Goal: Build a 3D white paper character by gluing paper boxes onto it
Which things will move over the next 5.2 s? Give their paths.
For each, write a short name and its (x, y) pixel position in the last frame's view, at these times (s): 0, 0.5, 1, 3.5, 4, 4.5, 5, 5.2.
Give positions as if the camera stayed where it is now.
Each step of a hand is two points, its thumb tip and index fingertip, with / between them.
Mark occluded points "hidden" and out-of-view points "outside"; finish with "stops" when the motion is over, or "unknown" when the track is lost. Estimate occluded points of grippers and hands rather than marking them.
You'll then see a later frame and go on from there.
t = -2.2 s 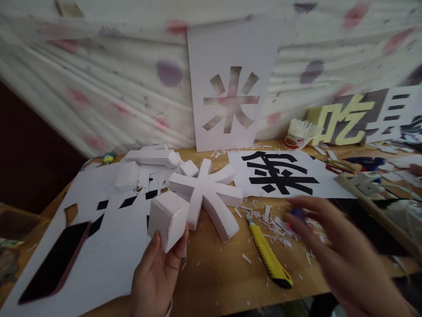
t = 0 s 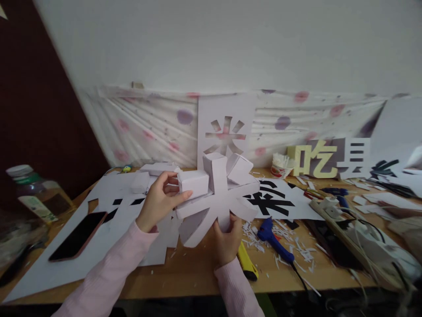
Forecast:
white 3D paper character: (220, 199) (217, 201) (216, 201) (210, 211) (211, 212) (223, 214) stops
small white paper box: (193, 184) (192, 185) (189, 188) (179, 193) (184, 193) (197, 198) (200, 198) (201, 196)
left hand: (193, 190)/(180, 177) (191, 190)/(181, 176) (188, 194)/(178, 180) (180, 198)/(172, 177) (185, 200)/(176, 177) (198, 207)/(192, 182) (202, 205)/(197, 178) (203, 205)/(197, 178)
right hand: (215, 217)/(225, 214) (214, 219)/(223, 215) (213, 221)/(222, 217) (206, 241)/(211, 223) unknown

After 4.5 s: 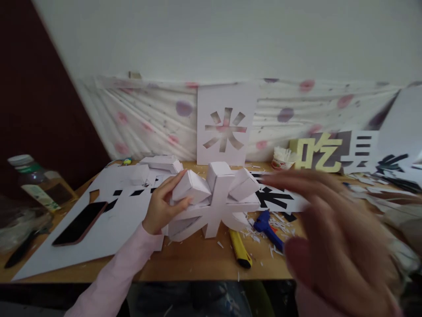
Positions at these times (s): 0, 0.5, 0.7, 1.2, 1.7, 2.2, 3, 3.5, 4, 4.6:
small white paper box: (191, 188) (193, 187) (195, 186) (193, 185) (193, 179) (191, 180) (196, 171) stops
left hand: (192, 197)/(186, 172) (196, 195)/(191, 168) (196, 195)/(191, 168) (195, 191)/(189, 165) (193, 185)/(188, 161) (191, 186)/(185, 162) (188, 168)/(189, 158) (188, 171)/(187, 159) (188, 173)/(187, 159) (186, 176)/(179, 154)
right hand: (287, 196)/(262, 183) (226, 183)/(213, 164) (227, 182)/(214, 163) (226, 182)/(215, 163) (222, 176)/(212, 160) (217, 178)/(209, 160) (221, 171)/(214, 158) stops

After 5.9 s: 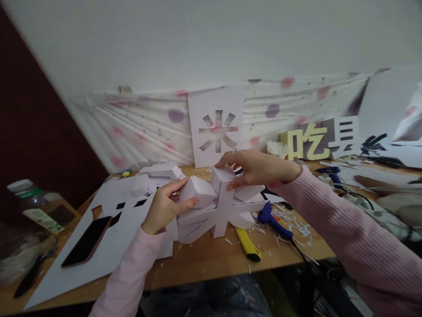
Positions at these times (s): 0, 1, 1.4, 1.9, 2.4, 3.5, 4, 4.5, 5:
white 3D paper character: (223, 207) (217, 213) (216, 201) (216, 196) (216, 197) (216, 196) (216, 198) (215, 203) (216, 207)
small white paper box: (198, 193) (193, 191) (193, 177) (194, 174) (195, 174) (194, 175) (194, 177) (196, 184) (199, 187)
left hand: (198, 197)/(193, 178) (192, 194)/(189, 174) (174, 171)/(178, 164) (187, 176)/(185, 164) (190, 176)/(189, 164) (188, 180)/(188, 165) (182, 170)/(186, 163) (196, 157)/(200, 171) (196, 160)/(199, 170)
right hand: (228, 188)/(216, 169) (221, 189)/(211, 170) (217, 174)/(211, 161) (214, 170)/(209, 159) (217, 170)/(211, 157) (218, 171)/(211, 159) (218, 174)/(211, 160) (216, 178)/(208, 161) (218, 181)/(209, 163)

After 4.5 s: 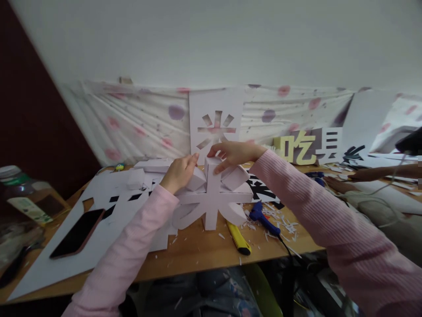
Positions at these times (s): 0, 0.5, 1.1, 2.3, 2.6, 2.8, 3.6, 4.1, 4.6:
white 3D paper character: (213, 197) (214, 201) (215, 201) (213, 189) (207, 183) (206, 184) (209, 190) stops
small white paper box: (196, 179) (198, 182) (199, 184) (194, 167) (188, 165) (187, 167) (192, 171) stops
left hand: (198, 153)/(200, 166) (197, 156)/(199, 166) (199, 158)/(201, 166) (191, 187)/(181, 171) (186, 181)/(175, 171) (184, 183)/(173, 173) (195, 153)/(190, 160) stops
right hand: (215, 173)/(208, 158) (218, 177)/(209, 160) (218, 178)/(209, 160) (213, 153)/(216, 148) (254, 153)/(254, 162) (255, 161)/(251, 172) (238, 174)/(236, 177) stops

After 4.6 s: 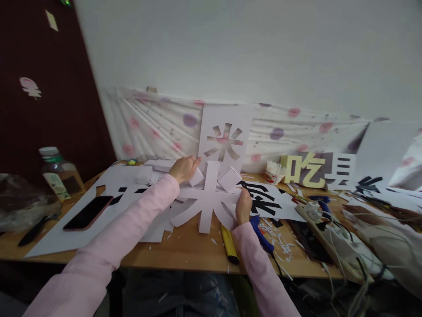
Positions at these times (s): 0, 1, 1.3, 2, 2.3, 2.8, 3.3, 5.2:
small white paper box: (195, 176) (193, 180) (196, 180) (200, 185) (199, 183) (197, 182) (194, 183) (194, 173)
left hand: (200, 158)/(195, 167) (197, 161)/(193, 168) (203, 162)/(198, 170) (199, 167)/(200, 176) (199, 167)/(199, 175) (197, 166)/(195, 174) (195, 166)/(193, 176) (191, 166)/(193, 161)
right hand: (237, 186)/(237, 185) (237, 187)/(238, 185) (244, 191)/(238, 191) (248, 200)/(244, 195) (247, 200)/(244, 194) (246, 196)/(242, 193) (245, 196)/(240, 191) unknown

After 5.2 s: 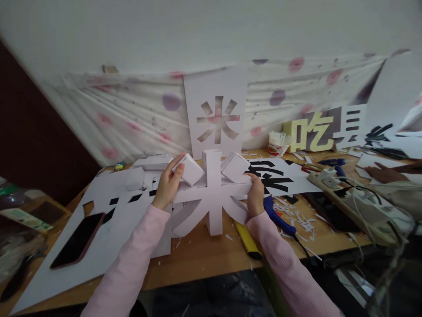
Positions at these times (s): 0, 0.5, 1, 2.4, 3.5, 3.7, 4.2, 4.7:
white 3D paper character: (214, 192) (214, 193) (219, 202) (180, 182) (196, 191) (192, 191) (193, 204) (200, 218)
small white paper box: (190, 170) (190, 172) (188, 187) (219, 223) (159, 181) (155, 172) (162, 183) (178, 194)
left hand: (183, 163)/(185, 155) (175, 164)/(171, 152) (191, 210)/(178, 190) (184, 239)/(187, 242) (165, 205)/(145, 195) (160, 196)/(145, 187) (163, 204)/(158, 195) (166, 218)/(172, 216)

